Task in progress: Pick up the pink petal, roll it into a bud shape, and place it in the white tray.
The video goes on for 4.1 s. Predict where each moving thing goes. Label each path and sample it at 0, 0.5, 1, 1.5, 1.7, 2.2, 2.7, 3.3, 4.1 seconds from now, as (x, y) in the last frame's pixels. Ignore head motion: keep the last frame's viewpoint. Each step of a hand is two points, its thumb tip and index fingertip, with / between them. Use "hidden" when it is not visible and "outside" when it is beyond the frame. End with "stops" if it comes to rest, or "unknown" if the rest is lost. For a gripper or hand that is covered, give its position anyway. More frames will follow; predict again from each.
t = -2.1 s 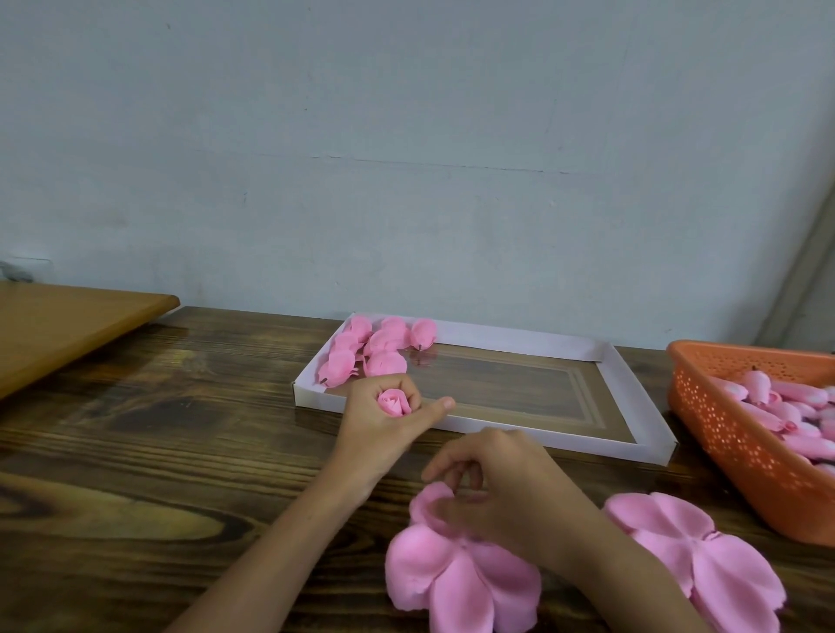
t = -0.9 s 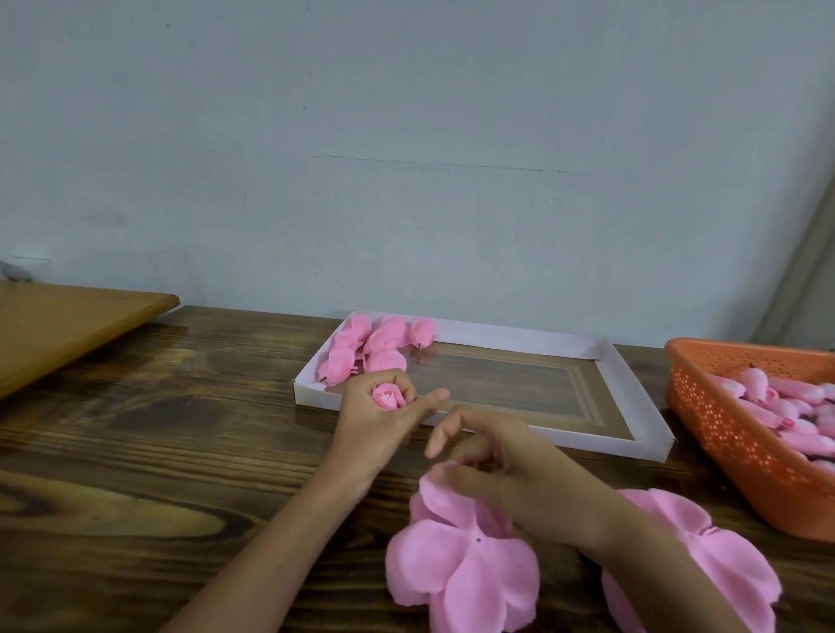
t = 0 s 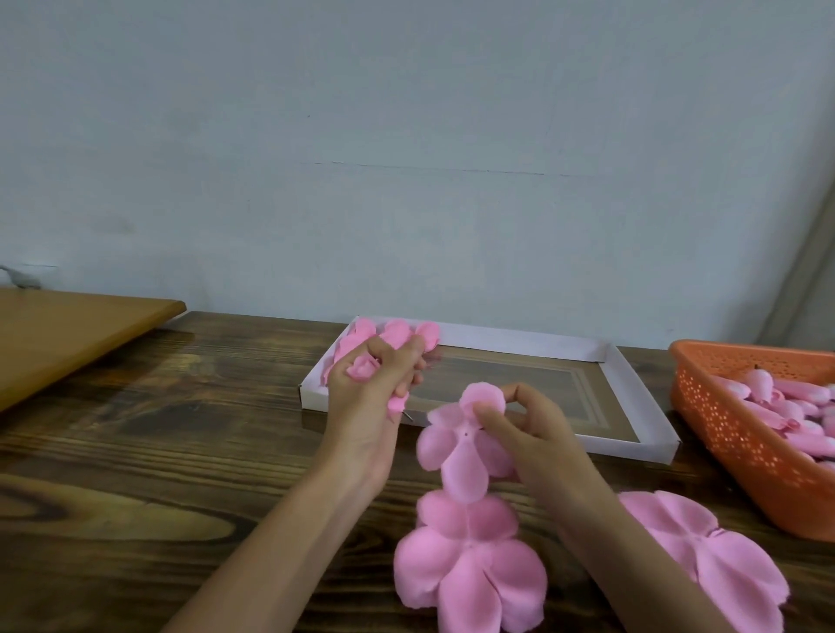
pink rose bud: (367, 371) (399, 387) (409, 391) (429, 397) (435, 399) (438, 414) (473, 389) (471, 392) (470, 397)
pink five-lobed petal sheet: (466, 440) (450, 446) (448, 449) (455, 446) (455, 449) (453, 445) (456, 425) (451, 427) (468, 429)
left hand: (425, 347)/(395, 381) (466, 369)/(432, 403) (472, 374)/(439, 402) (480, 384)/(459, 381) (478, 382)/(472, 360) (432, 354)/(448, 358) (446, 370)/(456, 380) (445, 383)/(455, 381) (457, 371)/(469, 377)
right hand: (479, 403)/(479, 413) (453, 401)/(457, 420) (447, 400)/(447, 419) (453, 403)/(438, 390) (457, 401)/(440, 390) (434, 431)/(414, 413) (455, 407)/(459, 382) (457, 415)/(458, 397) (457, 420)/(465, 393)

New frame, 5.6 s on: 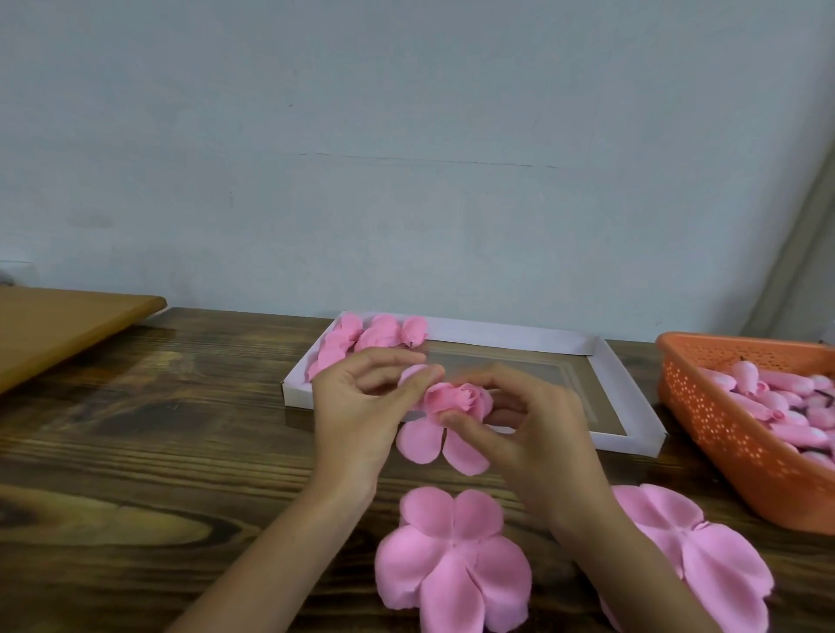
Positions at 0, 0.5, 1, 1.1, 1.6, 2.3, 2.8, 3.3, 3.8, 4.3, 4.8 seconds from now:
pink rose bud: (454, 399) (481, 381) (432, 425) (436, 430) (406, 407) (389, 410) (409, 404) (411, 402) (418, 400) (419, 408) (381, 392)
pink five-lobed petal sheet: (444, 427) (466, 412) (426, 457) (430, 462) (415, 454) (397, 430) (408, 423) (413, 422) (420, 418) (420, 427) (386, 400)
left hand: (440, 371)/(424, 355) (419, 355)/(433, 334) (404, 340)/(458, 388) (416, 344)/(469, 409) (399, 348)/(424, 399) (382, 348)/(419, 392) (381, 342)/(423, 401) (378, 338)/(422, 413) (413, 339)/(444, 409) (422, 351)/(422, 412) (356, 329)/(404, 350)
right hand: (443, 416)/(444, 389) (457, 393)/(474, 348) (425, 439)/(414, 410) (423, 446)/(407, 406) (420, 429)/(435, 426) (393, 454)/(389, 447) (405, 429)/(412, 424) (408, 426)/(425, 430) (424, 420)/(447, 424) (419, 420)/(430, 422) (395, 432)/(422, 419)

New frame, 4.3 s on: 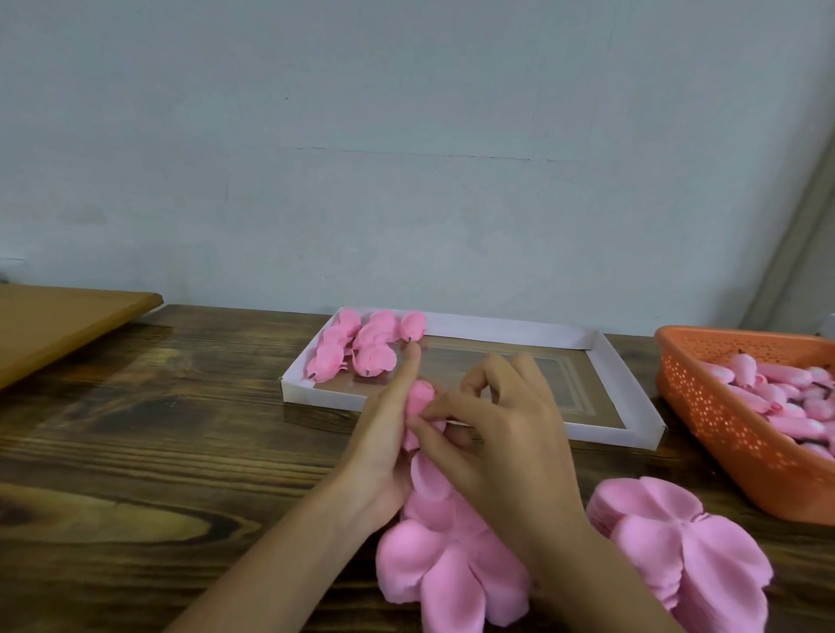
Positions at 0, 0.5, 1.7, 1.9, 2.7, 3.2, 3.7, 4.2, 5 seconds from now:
pink rose bud: (419, 403) (381, 388) (400, 394) (404, 395) (403, 393) (400, 377) (405, 378) stops
pink five-lobed petal sheet: (420, 422) (386, 395) (408, 393) (411, 395) (406, 396) (401, 379) (407, 382) stops
left hand: (422, 346)/(422, 408) (355, 324)/(403, 346) (369, 327)/(420, 366) (372, 329)/(427, 365) (382, 321)/(424, 361) (456, 380)/(440, 345) (424, 409)/(443, 342) (420, 392)/(452, 341) (456, 389)/(453, 349)
right hand: (419, 415)/(430, 417) (395, 427)/(423, 414) (437, 375)/(412, 393) (438, 376)/(423, 412) (411, 423)/(422, 407) (441, 418)/(413, 413) (426, 406)/(427, 391) (424, 413)/(434, 365) (452, 394)/(438, 389)

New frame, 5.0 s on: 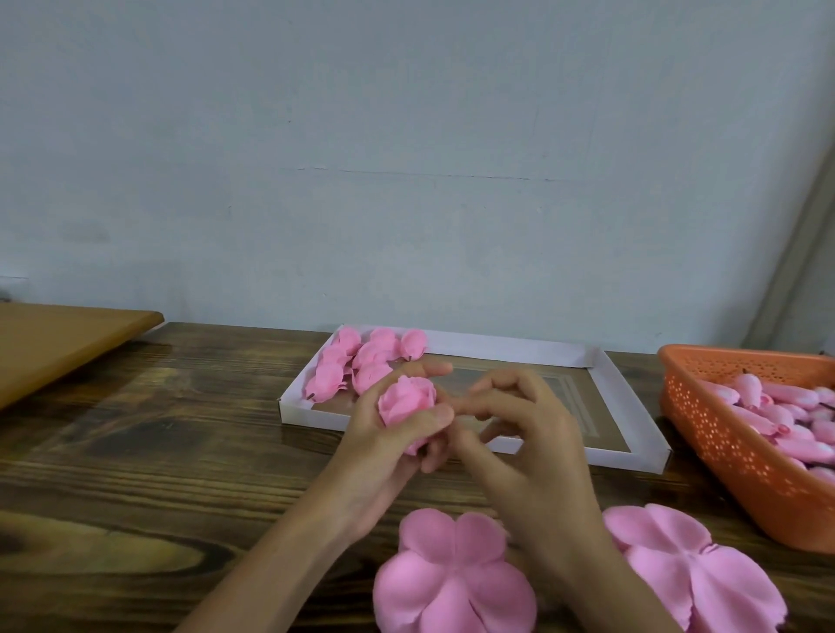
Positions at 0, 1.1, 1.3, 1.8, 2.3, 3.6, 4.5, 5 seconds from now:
pink rose bud: (407, 402) (413, 431) (407, 424) (412, 416) (409, 414) (384, 405) (397, 419) (401, 428)
pink five-lobed petal sheet: (407, 406) (413, 431) (407, 424) (414, 419) (409, 417) (384, 408) (397, 419) (401, 428)
left hand: (456, 414)/(452, 371) (468, 447)/(436, 453) (461, 440)/(428, 443) (446, 379)/(454, 374) (477, 418)/(461, 433) (447, 386)/(431, 432) (434, 404)/(416, 432) (425, 417)/(405, 438)
right hand: (451, 419)/(437, 415) (417, 449)/(411, 425) (417, 447)/(409, 409) (404, 445)/(412, 409) (423, 431)/(400, 434) (392, 424)/(390, 462) (443, 431)/(407, 402) (422, 444)/(404, 426)

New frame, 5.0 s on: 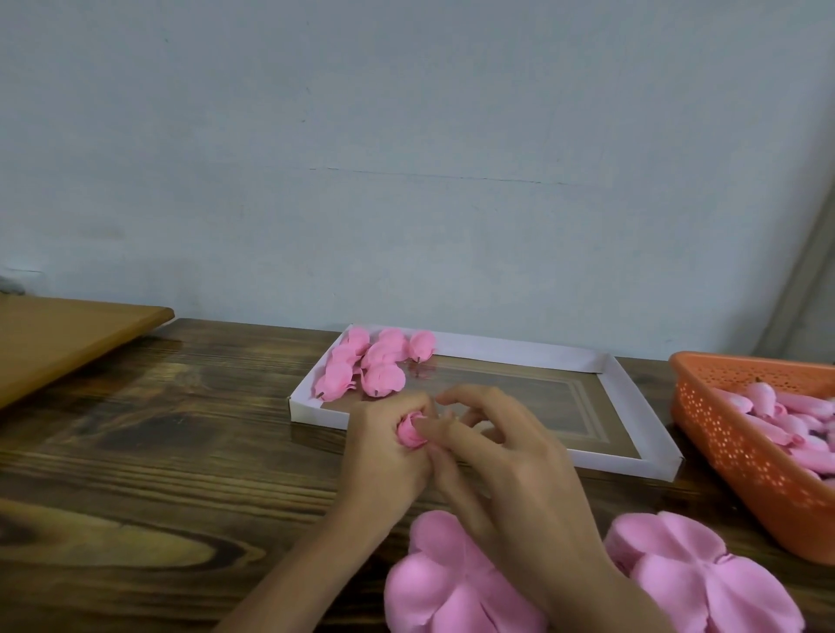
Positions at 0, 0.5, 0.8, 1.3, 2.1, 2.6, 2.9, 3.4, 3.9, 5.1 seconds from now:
pink rose bud: (412, 429) (413, 429) (405, 430) (419, 445) (442, 389) (430, 359) (412, 362) (406, 365) (409, 365) (416, 366)
pink five-lobed petal sheet: (412, 429) (413, 429) (405, 430) (419, 449) (442, 392) (430, 359) (412, 362) (406, 365) (409, 365) (416, 366)
left hand: (436, 418)/(417, 439) (454, 434)/(451, 443) (429, 374)/(443, 378) (457, 382)/(446, 434) (423, 370)/(448, 362) (440, 421)/(419, 452) (439, 422)/(420, 451) (440, 425)/(419, 452) (440, 425)/(419, 453) (480, 541)/(487, 514)
right hand: (435, 445)/(417, 427) (438, 442)/(420, 421) (422, 449)/(438, 411) (425, 428)/(407, 438) (450, 398)/(419, 406) (432, 362)/(441, 363) (420, 374)/(430, 368) (409, 363)/(419, 375) (412, 359)/(424, 376) outside/(709, 589)

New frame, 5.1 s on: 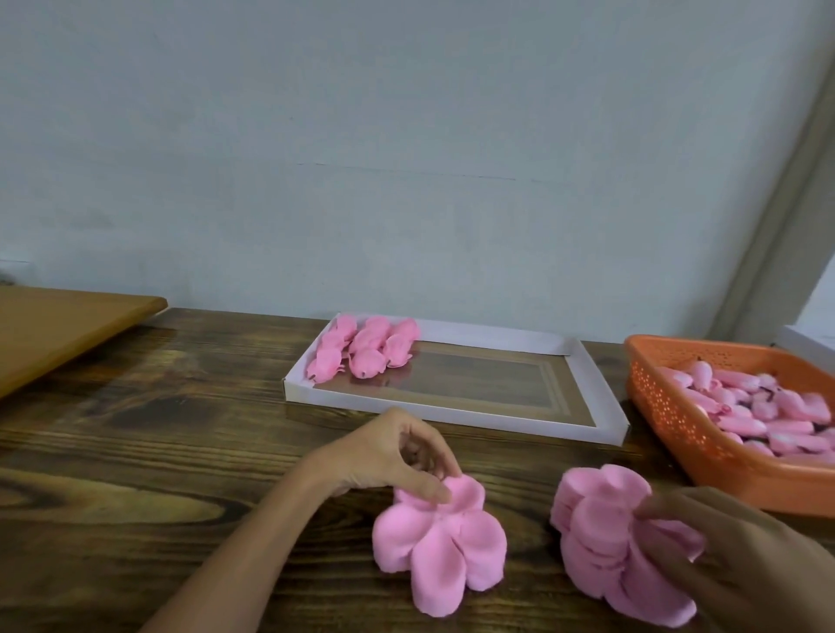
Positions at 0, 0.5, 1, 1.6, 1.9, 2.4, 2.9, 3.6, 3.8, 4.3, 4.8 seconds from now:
pink five-lobed petal sheet: (440, 525) (440, 525) (440, 525) (438, 524) (438, 517) (429, 488) (448, 444) (421, 416) (423, 421) (412, 409) (394, 394)
pink foam bud core: hidden hidden hidden hidden hidden hidden hidden hidden (724, 405) (732, 312) (423, 381)
left hand: (453, 494)/(459, 473) (440, 494)/(449, 463) (438, 485)/(442, 459) (443, 487)/(436, 472) (443, 471)/(429, 460) (431, 433)/(415, 415) (454, 434)/(462, 407) (437, 417)/(425, 408) (435, 410)/(422, 416) (429, 394)/(419, 406) (394, 375)/(388, 379)
right hand: (654, 566)/(628, 517) (655, 590)/(631, 542) (648, 584)/(627, 534) (647, 530)/(626, 519) (629, 533)/(616, 521) (434, 445)/(419, 413) (443, 420)/(455, 415) (713, 409)/(704, 403) (708, 417)/(712, 393) (714, 322)/(724, 298) (411, 391)/(421, 375)

